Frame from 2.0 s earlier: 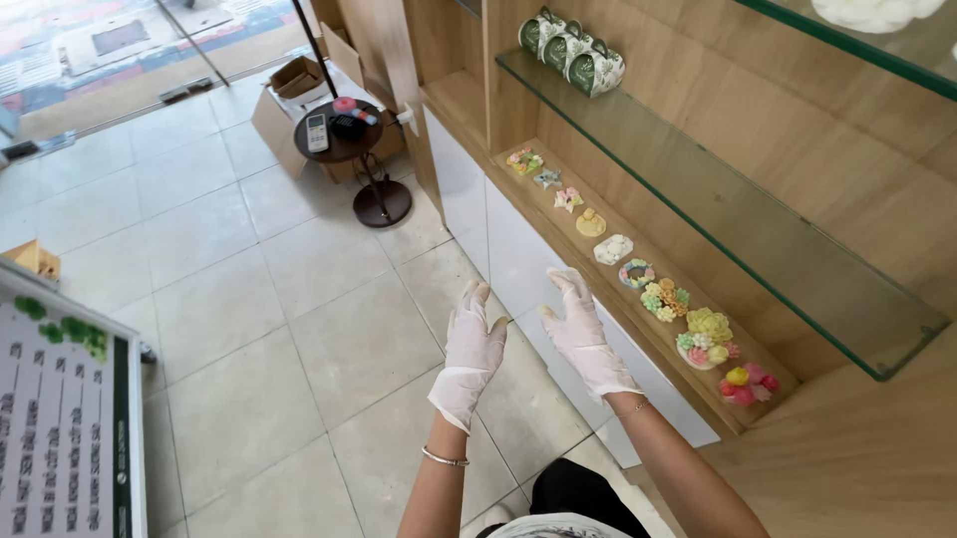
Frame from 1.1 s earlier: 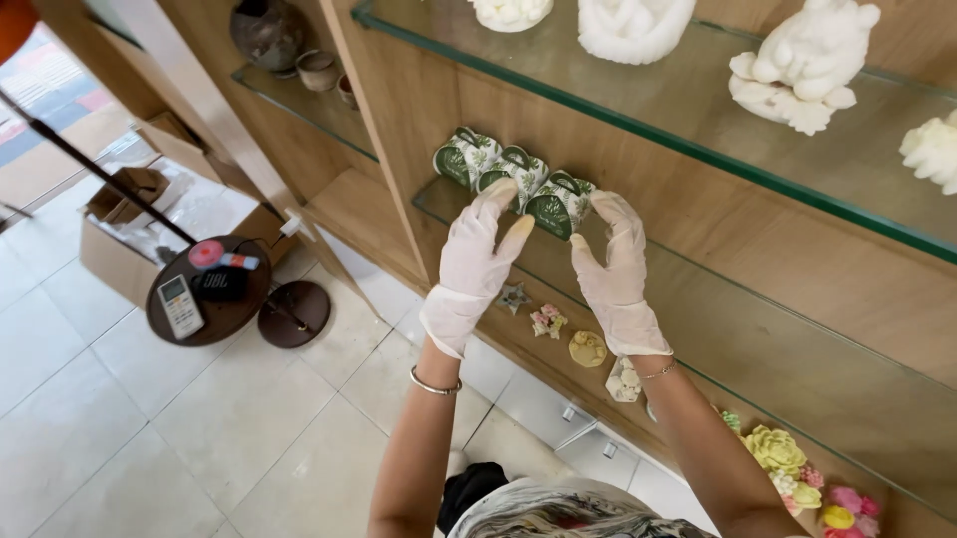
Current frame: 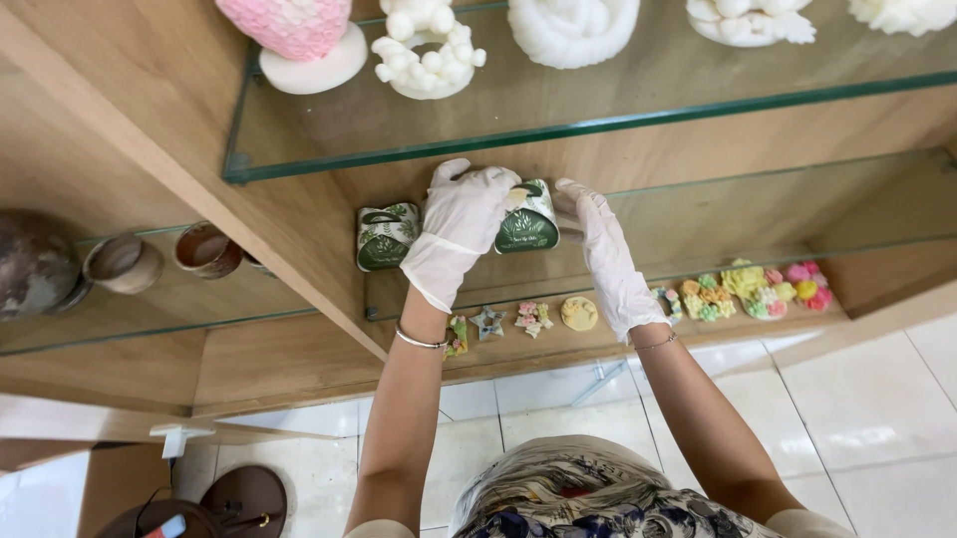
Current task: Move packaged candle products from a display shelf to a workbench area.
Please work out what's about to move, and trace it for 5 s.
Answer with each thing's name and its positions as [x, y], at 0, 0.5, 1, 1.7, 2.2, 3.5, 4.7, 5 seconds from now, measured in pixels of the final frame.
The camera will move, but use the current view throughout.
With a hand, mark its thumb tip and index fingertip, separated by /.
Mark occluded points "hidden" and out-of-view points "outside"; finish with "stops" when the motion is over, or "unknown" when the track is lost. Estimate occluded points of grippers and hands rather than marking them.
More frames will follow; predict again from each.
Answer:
green and white leaf-print gift box: [525, 218] [629, 287] [885, 415] outside outside outside outside outside
left hand: [505, 199]/[514, 184] [622, 240]/[610, 242] [893, 363]/[876, 361] outside outside outside outside outside
right hand: [586, 199]/[560, 185] [700, 258]/[643, 249] outside/[873, 367] outside outside outside outside outside

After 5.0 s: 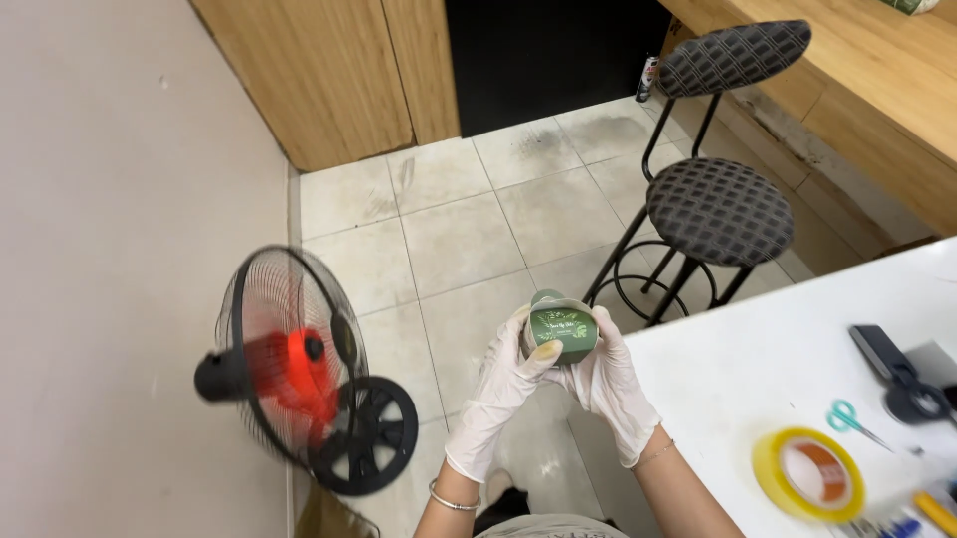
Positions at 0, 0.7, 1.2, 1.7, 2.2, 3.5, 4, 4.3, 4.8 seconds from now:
green and white leaf-print gift box: [561, 332] [533, 73] [564, 2] outside outside outside outside outside outside
left hand: [559, 347]/[535, 304] [536, 97]/[539, 93] [562, 38]/[567, 36] outside/[624, 1] outside outside [851, 23]/[855, 15] [850, 35]/[851, 26] [858, 33]/[855, 28]
right hand: [597, 306]/[552, 304] [566, 90]/[536, 99] [594, 17]/[571, 28] outside/[632, 2] outside outside [860, 13]/[888, 3] [863, 22]/[889, 11] [888, 8]/[892, 16]

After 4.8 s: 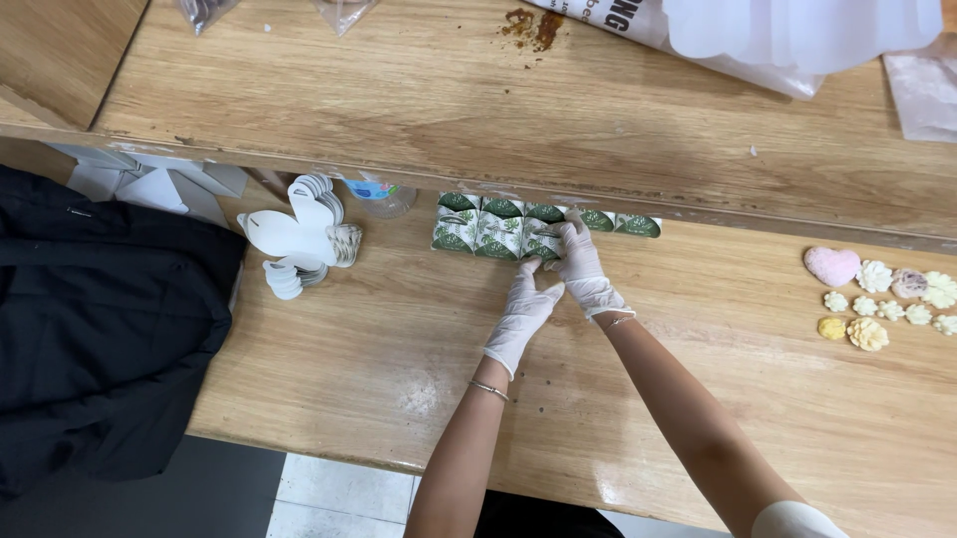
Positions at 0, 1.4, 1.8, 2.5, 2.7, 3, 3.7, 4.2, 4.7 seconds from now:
green and white leaf-print gift box: [541, 239] [556, 292] [556, 292] hidden hidden hidden hidden hidden hidden
left hand: [563, 284]/[537, 256] [473, 476]/[436, 451] outside outside outside outside outside outside outside
right hand: [562, 225]/[564, 211] [496, 436]/[486, 401] [445, 533]/[419, 496] outside outside outside outside outside outside

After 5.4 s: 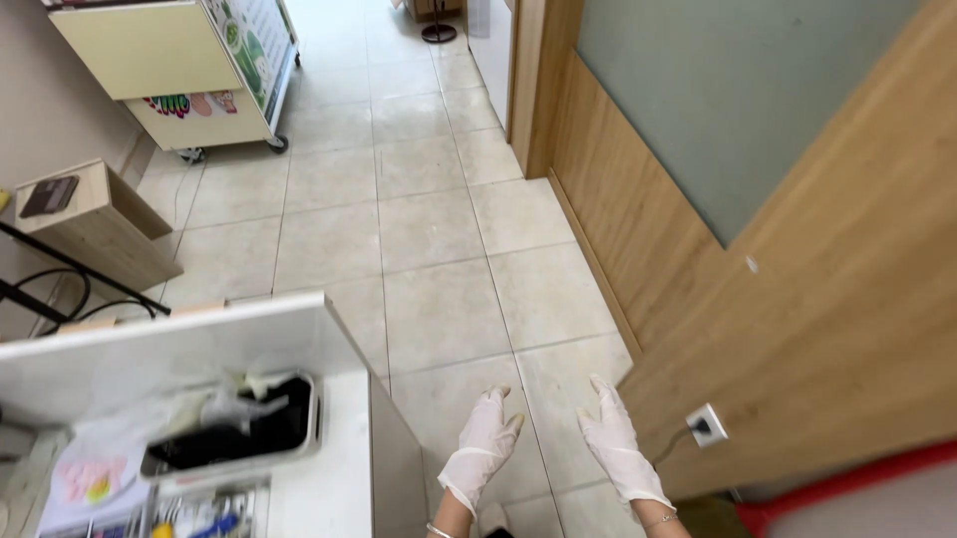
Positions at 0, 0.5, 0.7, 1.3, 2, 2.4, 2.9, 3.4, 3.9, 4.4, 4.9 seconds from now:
left hand: [519, 416]/[504, 387] [492, 249]/[481, 233] [479, 192]/[466, 180] [442, 99]/[433, 87] [427, 25]/[422, 19] outside outside outside outside outside outside
right hand: [580, 410]/[594, 375] [536, 246]/[547, 221] [525, 178]/[533, 156] [481, 94]/[490, 78] [457, 28]/[465, 19] outside outside outside outside outside outside

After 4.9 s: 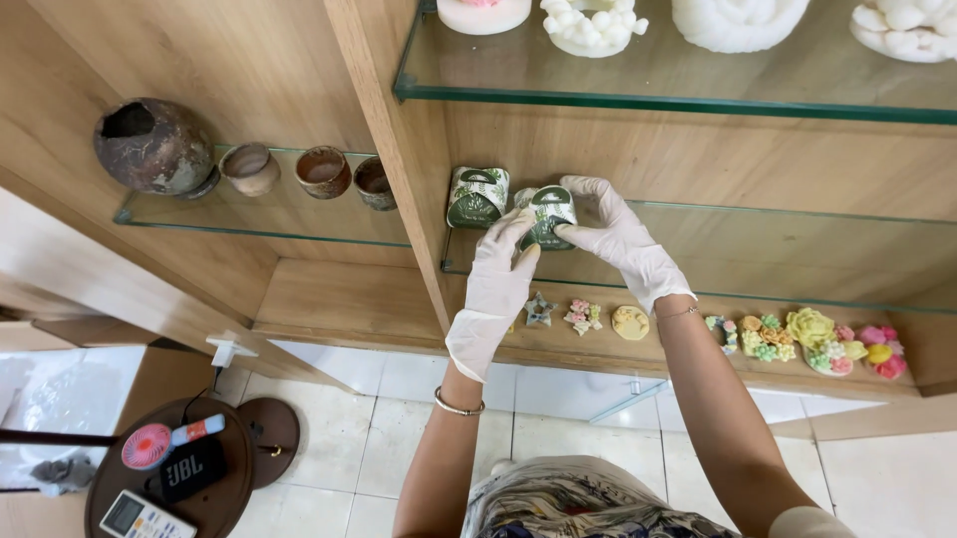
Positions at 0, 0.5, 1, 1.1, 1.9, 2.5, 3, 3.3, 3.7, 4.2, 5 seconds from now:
green and white leaf-print gift box: [549, 217] [581, 278] [846, 428] outside outside outside outside outside outside outside hidden
left hand: [535, 248]/[530, 217] [551, 298]/[549, 270] [858, 499]/[862, 368] outside outside outside outside outside outside outside outside
right hand: [559, 231]/[567, 186] [596, 284]/[601, 246] [890, 418]/[870, 403] outside outside outside outside outside outside outside unknown

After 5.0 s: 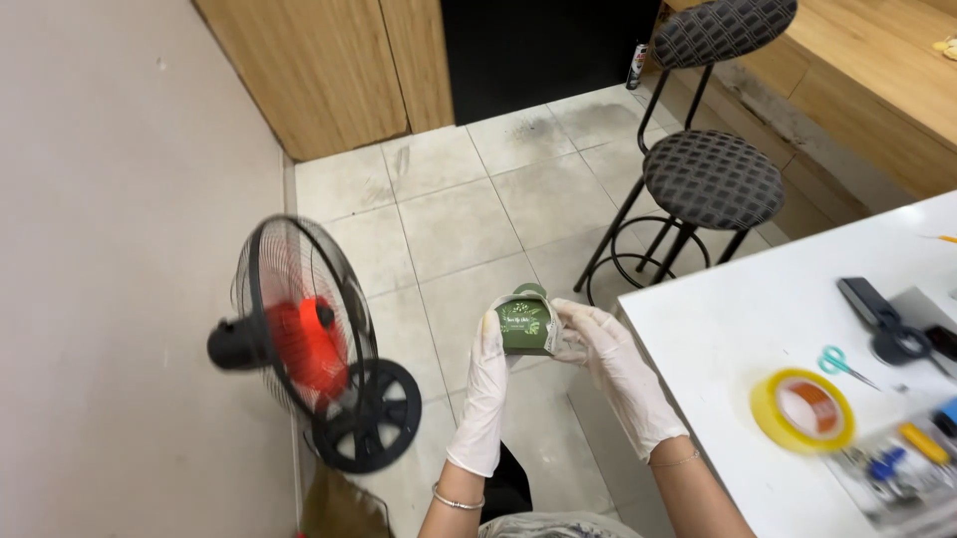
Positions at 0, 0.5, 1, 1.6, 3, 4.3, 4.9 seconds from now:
green and white leaf-print gift box: [526, 324] [500, 129] [546, 25] outside outside outside outside
left hand: [487, 317]/[511, 303] [464, 115]/[495, 120] [518, 18]/[542, 21] outside outside outside outside
right hand: [576, 313]/[554, 306] [543, 110]/[528, 118] [585, 4]/[566, 15] outside outside [852, 1]/outside [854, 2]/outside

